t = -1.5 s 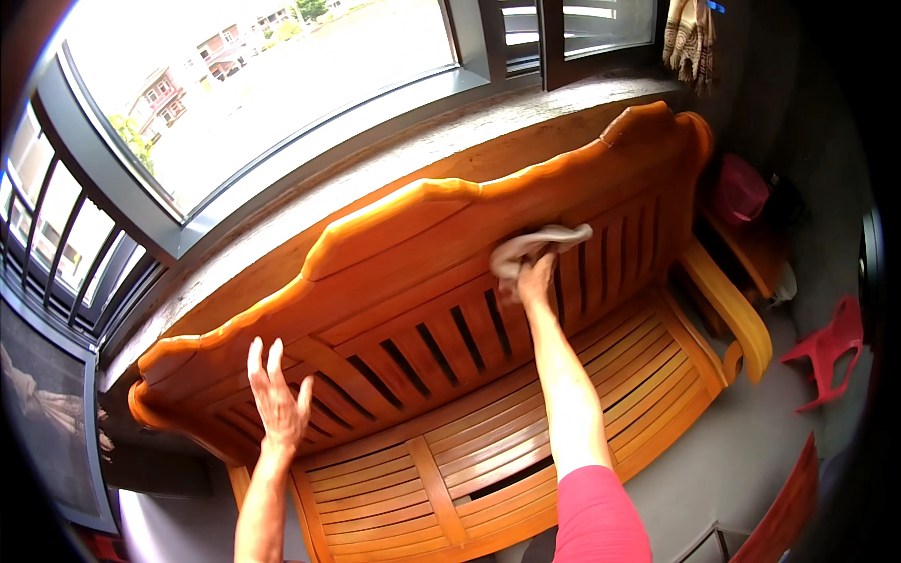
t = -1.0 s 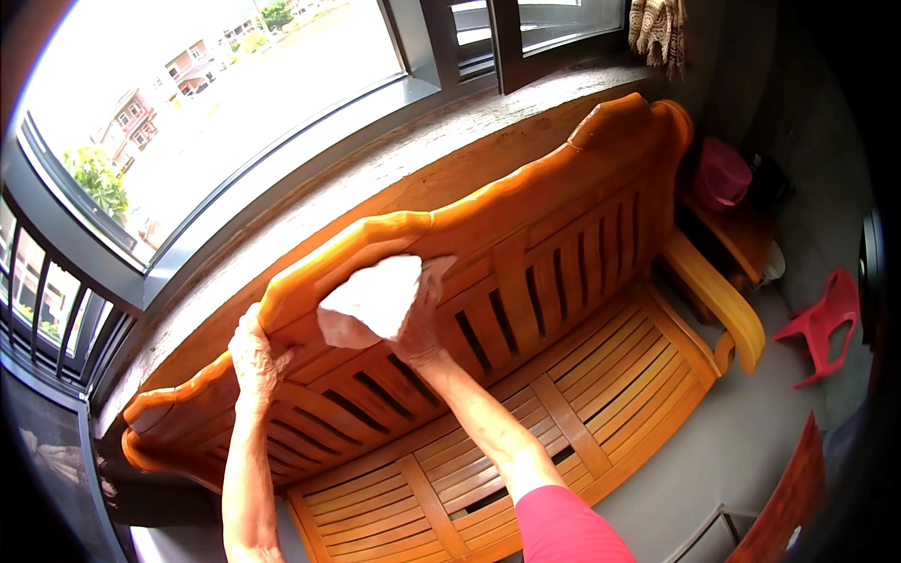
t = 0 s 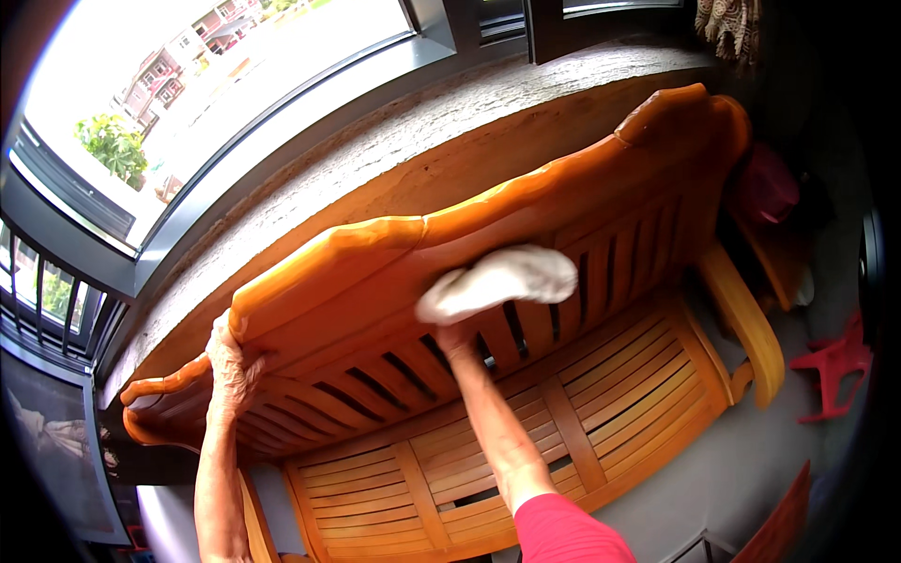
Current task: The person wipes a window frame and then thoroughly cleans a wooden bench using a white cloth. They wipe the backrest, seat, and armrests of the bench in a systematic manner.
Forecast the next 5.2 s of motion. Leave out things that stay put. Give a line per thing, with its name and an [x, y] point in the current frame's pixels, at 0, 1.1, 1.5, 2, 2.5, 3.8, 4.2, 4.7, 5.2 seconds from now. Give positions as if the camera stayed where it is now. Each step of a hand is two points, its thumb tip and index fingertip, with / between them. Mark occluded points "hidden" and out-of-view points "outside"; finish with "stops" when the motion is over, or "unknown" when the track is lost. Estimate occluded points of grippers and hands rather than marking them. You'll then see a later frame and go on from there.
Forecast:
white cleaning cloth: [500, 281] [389, 344] [244, 343] [155, 383] [220, 391] [136, 411] [149, 413] [219, 406] [183, 427]
left hand: [268, 355]/[243, 308] [294, 345]/[255, 300] [202, 403]/[166, 382] [223, 474]/[208, 464] [213, 418]/[222, 401] [145, 405]/[135, 400] [168, 399]/[156, 402] [220, 390]/[220, 384] [184, 413]/[181, 420]
right hand: [443, 286]/[449, 284] [359, 353]/[352, 344] [247, 345]/[241, 329] [162, 390]/[145, 385] [246, 403]/[230, 395] [217, 358]/[236, 330] [222, 351]/[237, 323] stops

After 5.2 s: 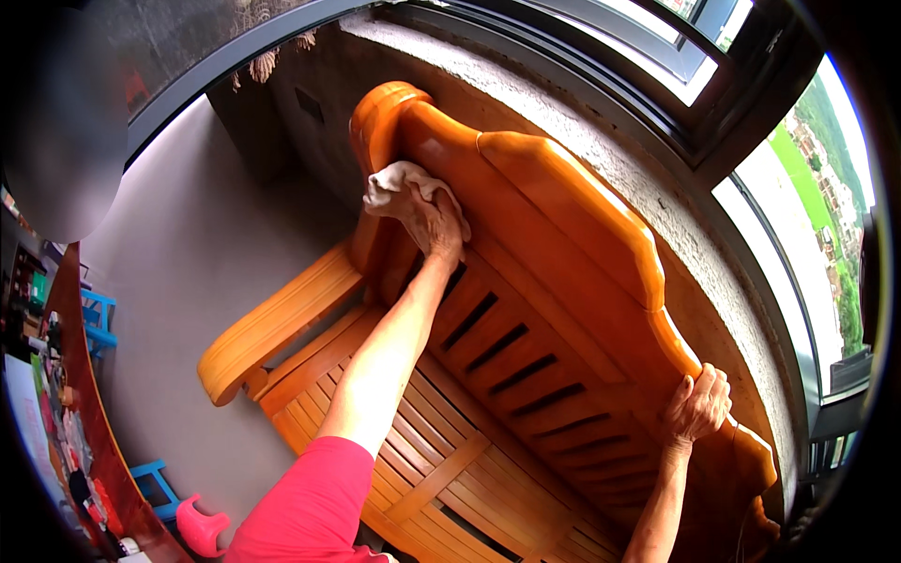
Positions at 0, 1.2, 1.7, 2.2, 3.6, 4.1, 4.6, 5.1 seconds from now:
white cleaning cloth: [408, 194] [467, 262] [398, 282] [419, 267] [561, 375] [470, 414] [562, 397] [600, 469]
left hand: [442, 198]/[413, 184] [492, 278]/[476, 255] [413, 278]/[391, 266] [455, 277]/[444, 265] [581, 390]/[574, 365] [491, 417]/[487, 408] [593, 407]/[587, 393] [609, 466]/[612, 466]
right hand: [689, 373]/[707, 364] [690, 373]/[712, 358] [698, 385]/[719, 372] [695, 382]/[716, 367] [690, 362]/[712, 350] [698, 356]/[717, 348] [678, 380]/[705, 366] [588, 472]/[612, 455]

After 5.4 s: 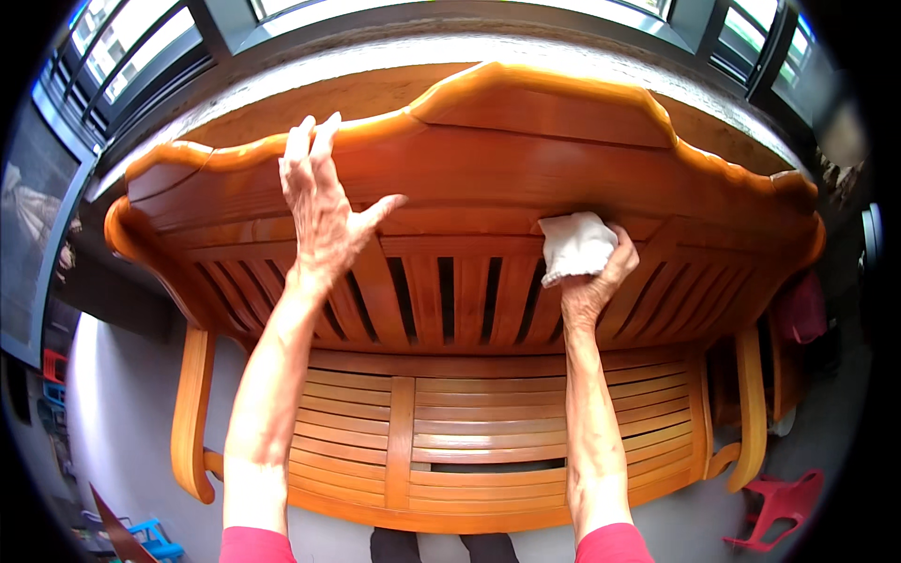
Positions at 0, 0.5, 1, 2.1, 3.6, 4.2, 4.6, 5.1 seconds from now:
white cleaning cloth: [577, 246] [496, 336] [447, 271] [534, 260] [601, 317] [673, 248] [731, 262] [756, 201]
left hand: [393, 204]/[338, 130] [406, 201]/[351, 115] [415, 200]/[356, 114] [409, 197]/[350, 114] [369, 172]/[316, 106] [667, 188]/[686, 135] [671, 199]/[675, 160] [666, 194]/[670, 157]
right hand: [559, 254]/[594, 226] [477, 350]/[470, 334] [435, 290]/[450, 269] [506, 273]/[529, 259] [605, 303]/[611, 298] [652, 248]/[666, 242] [731, 258]/[742, 254] [743, 201]/[766, 189]

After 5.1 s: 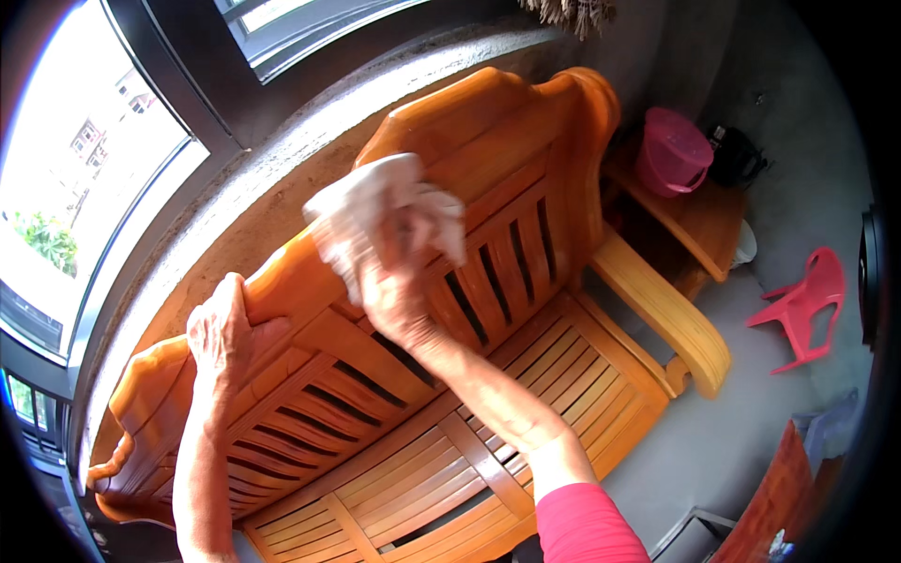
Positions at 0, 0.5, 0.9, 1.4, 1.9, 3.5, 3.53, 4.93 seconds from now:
white cleaning cloth: [377, 218] [489, 87] [569, 91] [570, 102] [508, 236] [527, 314] [525, 318] [491, 360]
left hand: [284, 314]/[249, 294] [289, 317]/[251, 290] [277, 331]/[237, 299] [264, 336]/[229, 299] [268, 326]/[228, 290] [280, 330]/[252, 263] [280, 338]/[256, 269] [224, 327]/[202, 282]
right hand: [359, 239]/[377, 190] [487, 107]/[484, 68] [549, 90]/[552, 71] [558, 116]/[576, 97] [491, 235]/[516, 217] [516, 318]/[526, 307] [516, 322]/[526, 313] [489, 369]/[489, 353]

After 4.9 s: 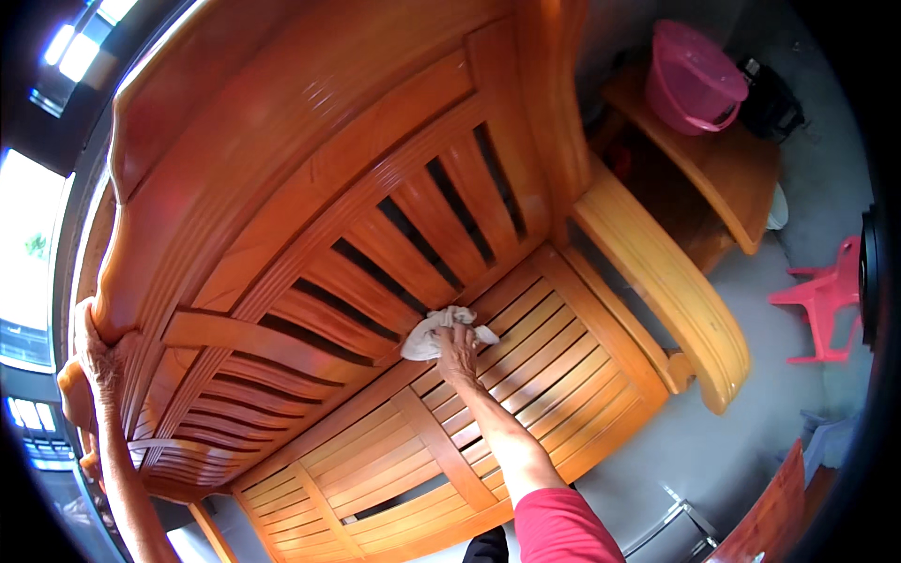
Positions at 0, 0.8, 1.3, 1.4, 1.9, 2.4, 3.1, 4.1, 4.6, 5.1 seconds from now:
white cleaning cloth: [445, 332] [649, 256] [719, 357] [714, 367] [580, 420] [587, 324] [511, 406] [474, 322] [553, 322] [633, 383]
left hand: [123, 335]/[96, 300] [125, 333]/[104, 300] [176, 340]/[129, 321] [239, 379]/[203, 353] [479, 460]/[450, 443] [497, 458]/[466, 446] [496, 452]/[468, 442] [502, 457]/[475, 440] [495, 455]/[468, 439] [493, 451]/[466, 434]
right hand: [443, 342]/[442, 324] [639, 278]/[642, 258] [702, 378]/[719, 358] [699, 388]/[714, 370] [576, 438]/[571, 420] [583, 339]/[582, 310] [518, 427]/[503, 407] [472, 336]/[466, 313] [546, 343]/[550, 314] [623, 397]/[638, 384]

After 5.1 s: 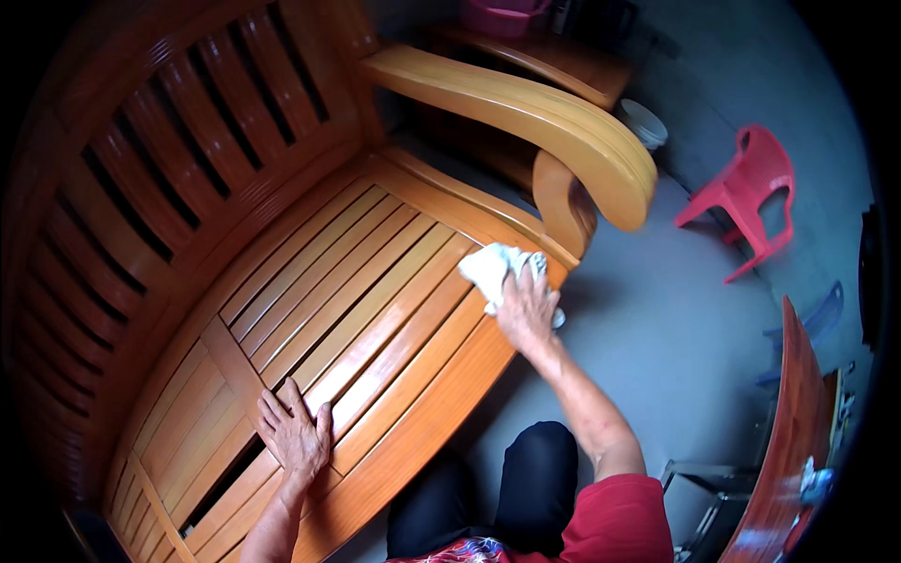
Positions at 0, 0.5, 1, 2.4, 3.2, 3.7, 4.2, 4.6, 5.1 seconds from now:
white cleaning cloth: [504, 276] [470, 324] [464, 327] [229, 403] [296, 482] [441, 387] [477, 397] [511, 312] [568, 286]
left hand: [326, 406]/[285, 382] [321, 407]/[281, 383] [322, 409]/[287, 383] [242, 443]/[216, 424] [234, 442]/[208, 420] [222, 442]/[202, 422] [224, 429]/[200, 411] [433, 449]/[400, 398] [437, 450]/[400, 404]
right hand: [498, 301]/[511, 275] [469, 352]/[486, 323] [459, 354]/[462, 317] [241, 424]/[211, 406] [305, 504]/[275, 488] [450, 400]/[450, 365] [464, 392]/[459, 384] [495, 319]/[506, 312] [568, 284]/[569, 272]

